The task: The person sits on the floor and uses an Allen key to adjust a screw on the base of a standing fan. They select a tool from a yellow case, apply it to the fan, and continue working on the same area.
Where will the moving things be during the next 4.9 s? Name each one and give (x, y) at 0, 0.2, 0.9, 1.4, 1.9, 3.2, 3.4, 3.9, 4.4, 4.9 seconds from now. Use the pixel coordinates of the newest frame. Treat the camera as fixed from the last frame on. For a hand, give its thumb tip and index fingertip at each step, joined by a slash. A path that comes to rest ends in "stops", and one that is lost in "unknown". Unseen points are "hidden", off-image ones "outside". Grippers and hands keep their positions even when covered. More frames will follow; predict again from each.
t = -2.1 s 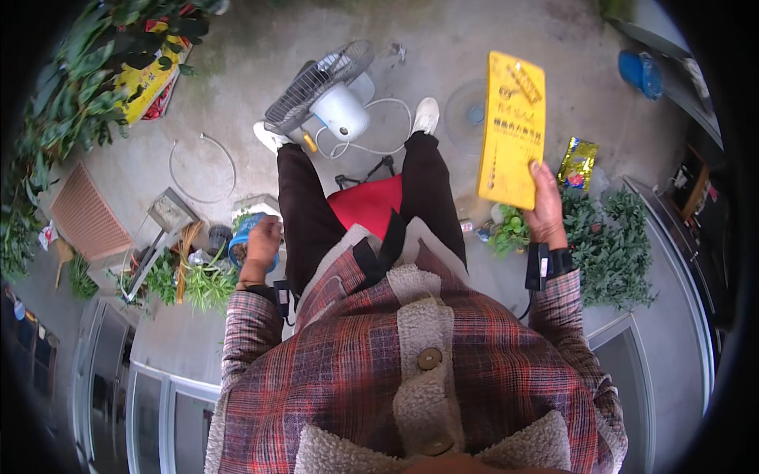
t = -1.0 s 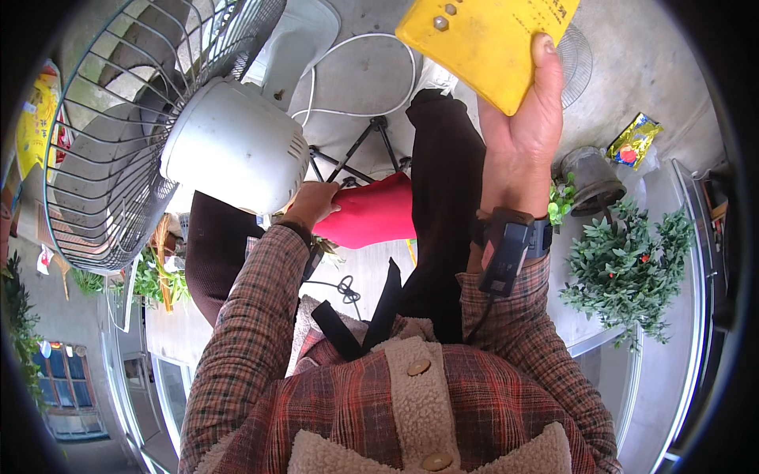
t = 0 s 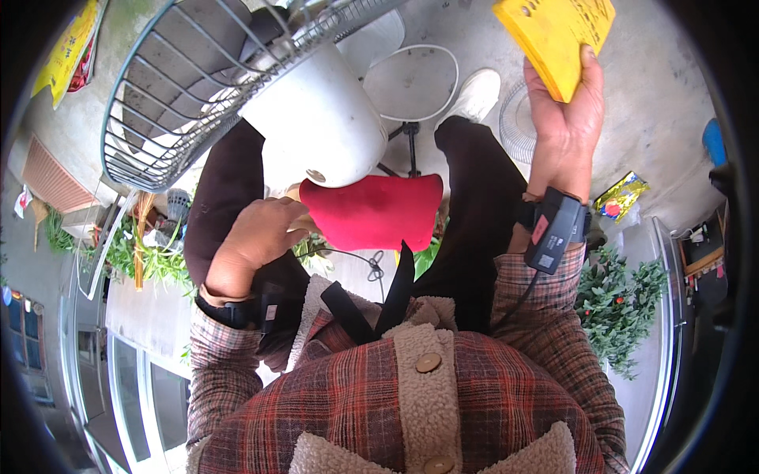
yellow Allen key case: (557, 36) (573, 27) (495, 37) (462, 29) (461, 16) hidden outside (629, 26) hidden (458, 290)
left hand: (303, 234)/(302, 214) (273, 221)/(270, 204) (260, 287)/(260, 279) (290, 258)/(285, 248) (282, 204)/(279, 197) (288, 199)/(286, 189) (285, 208)/(284, 195) (286, 229)/(287, 215) (273, 359)/(277, 344) (283, 357)/(279, 351)
right hand: (587, 51)/(571, 37) (603, 49)/(590, 33) (523, 51)/(512, 40) (483, 33)/(472, 27) (485, 24)/(473, 18) (660, 37)/(631, 8) (631, 56)/(612, 21) (659, 143)/(636, 79) (716, 216)/(692, 120) (474, 334)/(492, 266)

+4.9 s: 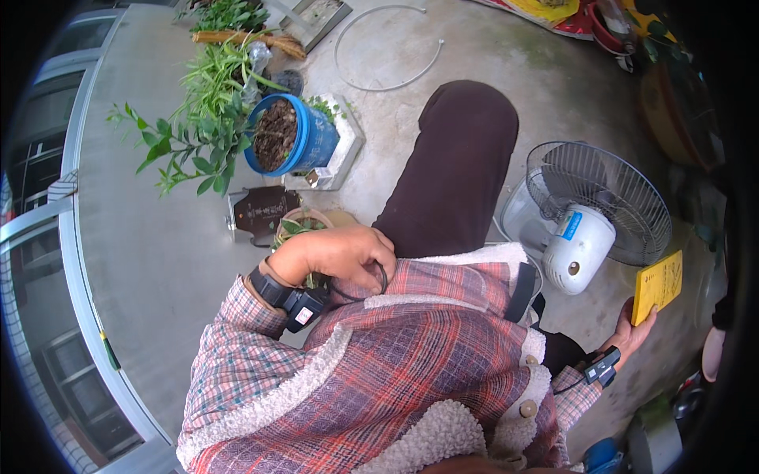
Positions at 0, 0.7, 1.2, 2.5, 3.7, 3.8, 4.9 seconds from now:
yellow Allen key case: (657, 287) (651, 279) (648, 272) (649, 270) (655, 271) (656, 274) (674, 249)
tan flowerpot with variegated plant: (311, 228) (311, 228) (311, 228) (311, 228) (314, 204) (316, 202) hidden
left hand: (371, 290)/(385, 279) (349, 237)/(357, 234) (334, 272)/(341, 270) (334, 221)/(329, 210) (340, 207)/(336, 206) (342, 209)/(338, 208) (651, 264)/(653, 254)
right hand: (654, 304)/(650, 297) (644, 299)/(642, 290) (642, 291)/(640, 283) (643, 287)/(641, 280) (652, 288)/(648, 281) (653, 291)/(650, 283) (665, 309)/(666, 279)

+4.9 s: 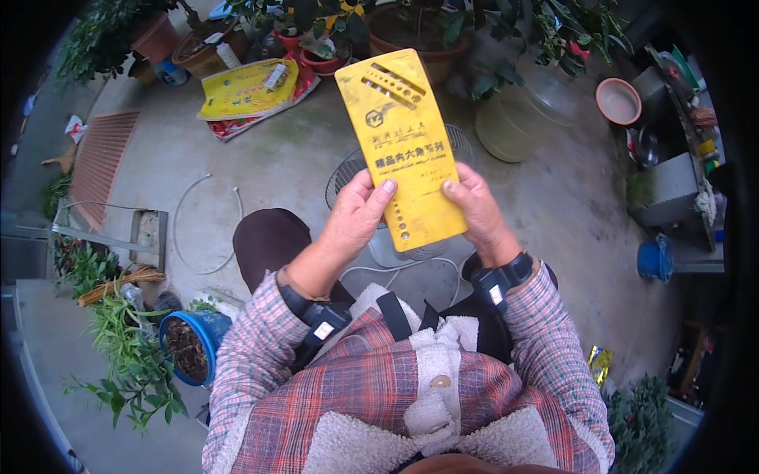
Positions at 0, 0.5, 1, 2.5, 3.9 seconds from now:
yellow Allen key case: (400, 149) (405, 179) (397, 179) (403, 197) (392, 187)
left hand: (389, 184)/(397, 173) (378, 203)/(398, 192) (404, 215)/(373, 183) (349, 205)/(361, 161) (365, 165)/(373, 156)
right hand: (448, 178)/(431, 165) (457, 178)/(393, 165) (426, 199)/(396, 157) (464, 189)/(392, 186) (445, 196)/(399, 182)

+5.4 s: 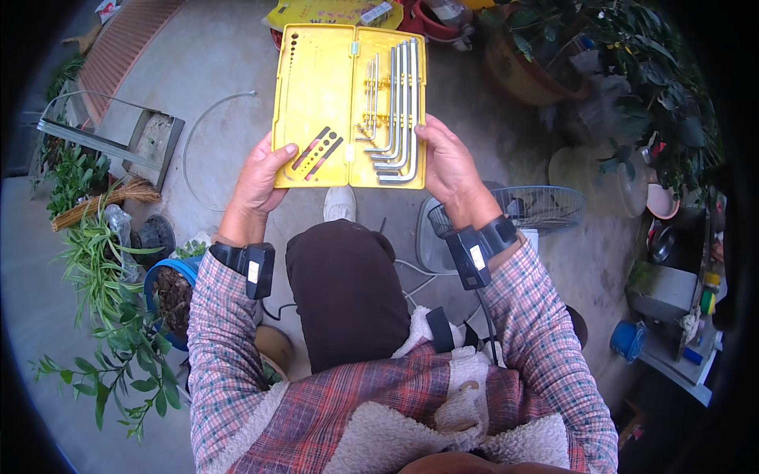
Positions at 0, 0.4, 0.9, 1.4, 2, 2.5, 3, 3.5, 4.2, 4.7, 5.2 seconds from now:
yellow Allen key case: (350, 107) (341, 131) (329, 140) (329, 140) (330, 136) (330, 136) (330, 136) (333, 137) (323, 138) stops
longer silver Allen key: (395, 113) (395, 113) (395, 113) (395, 113) (395, 113) (395, 113) (395, 113) (385, 113) (386, 114) (368, 110) (364, 110)
left hand: (298, 146)/(305, 122) (313, 162)/(315, 149) (321, 162)/(320, 155) (322, 164)/(322, 163) (318, 153)/(315, 147) (341, 160)/(340, 158) (341, 156)/(339, 152) (344, 155)/(344, 153) (340, 155)/(338, 151) (342, 155)/(340, 151) (347, 149)/(342, 148)
right hand: (421, 126)/(405, 109) (420, 174)/(420, 151) (583, 235)/(580, 222) (582, 248)/(578, 238) (581, 246)/(577, 235) (579, 242)/(574, 231) (578, 239)/(572, 229) (580, 241)/(575, 230) (577, 235)/(573, 226) (579, 239)/(574, 229) (574, 234)/(569, 224)

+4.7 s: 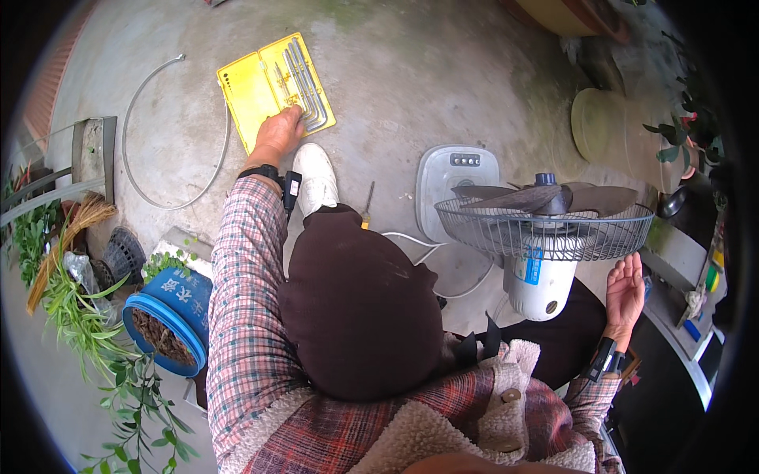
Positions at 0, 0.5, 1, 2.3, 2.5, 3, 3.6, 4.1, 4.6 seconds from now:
longer silver Allen key: (298, 81) (297, 78) (313, 252) (628, 468) outside (207, 213) (260, 127) (293, 111) (293, 111)
left hand: (299, 124)/(295, 117) (304, 114)/(297, 114) (251, 133)/(251, 152) (593, 422)/(590, 408) (565, 457)/(567, 444) (216, 190)/(212, 183) (277, 122)/(280, 124) (294, 115)/(291, 113) (295, 105)/(295, 107)
right hand: (639, 273)/(633, 250) (635, 265)/(630, 243) (658, 329)/(661, 303) (621, 407)/(608, 407) (610, 431)/(608, 423) (643, 309)/(642, 289) (628, 279)/(625, 263) (627, 272)/(623, 257) (629, 272)/(624, 255)

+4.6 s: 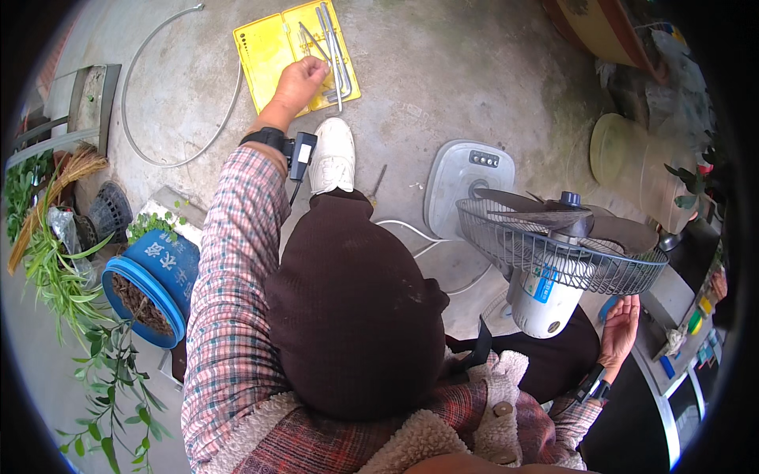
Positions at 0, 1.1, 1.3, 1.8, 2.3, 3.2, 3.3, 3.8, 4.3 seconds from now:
longer silver Allen key: (334, 73) (334, 73) (334, 73) (334, 73) (338, 74) (424, 109) (417, 103) (439, 113) (518, 363)
thinner silver Allen key: (314, 43) (358, 56) (367, 76) (379, 107) (421, 110) (421, 110) (421, 110) (421, 110) hidden
left hand: (326, 70)/(325, 71) (333, 63)/(340, 70) (365, 104)/(363, 105) (364, 144)/(362, 139) (351, 117)/(338, 113) (375, 125)/(374, 123) (376, 122)/(376, 121) (381, 120)/(374, 120) (315, 353)/(317, 337)
right hand: (636, 308)/(633, 291) (637, 309)/(635, 292) (637, 308)/(634, 291) (636, 307)/(633, 290) (636, 306)/(633, 290) (638, 312)/(637, 295) (640, 311)/(637, 293) (639, 309)/(638, 292) (569, 435)/(566, 419)

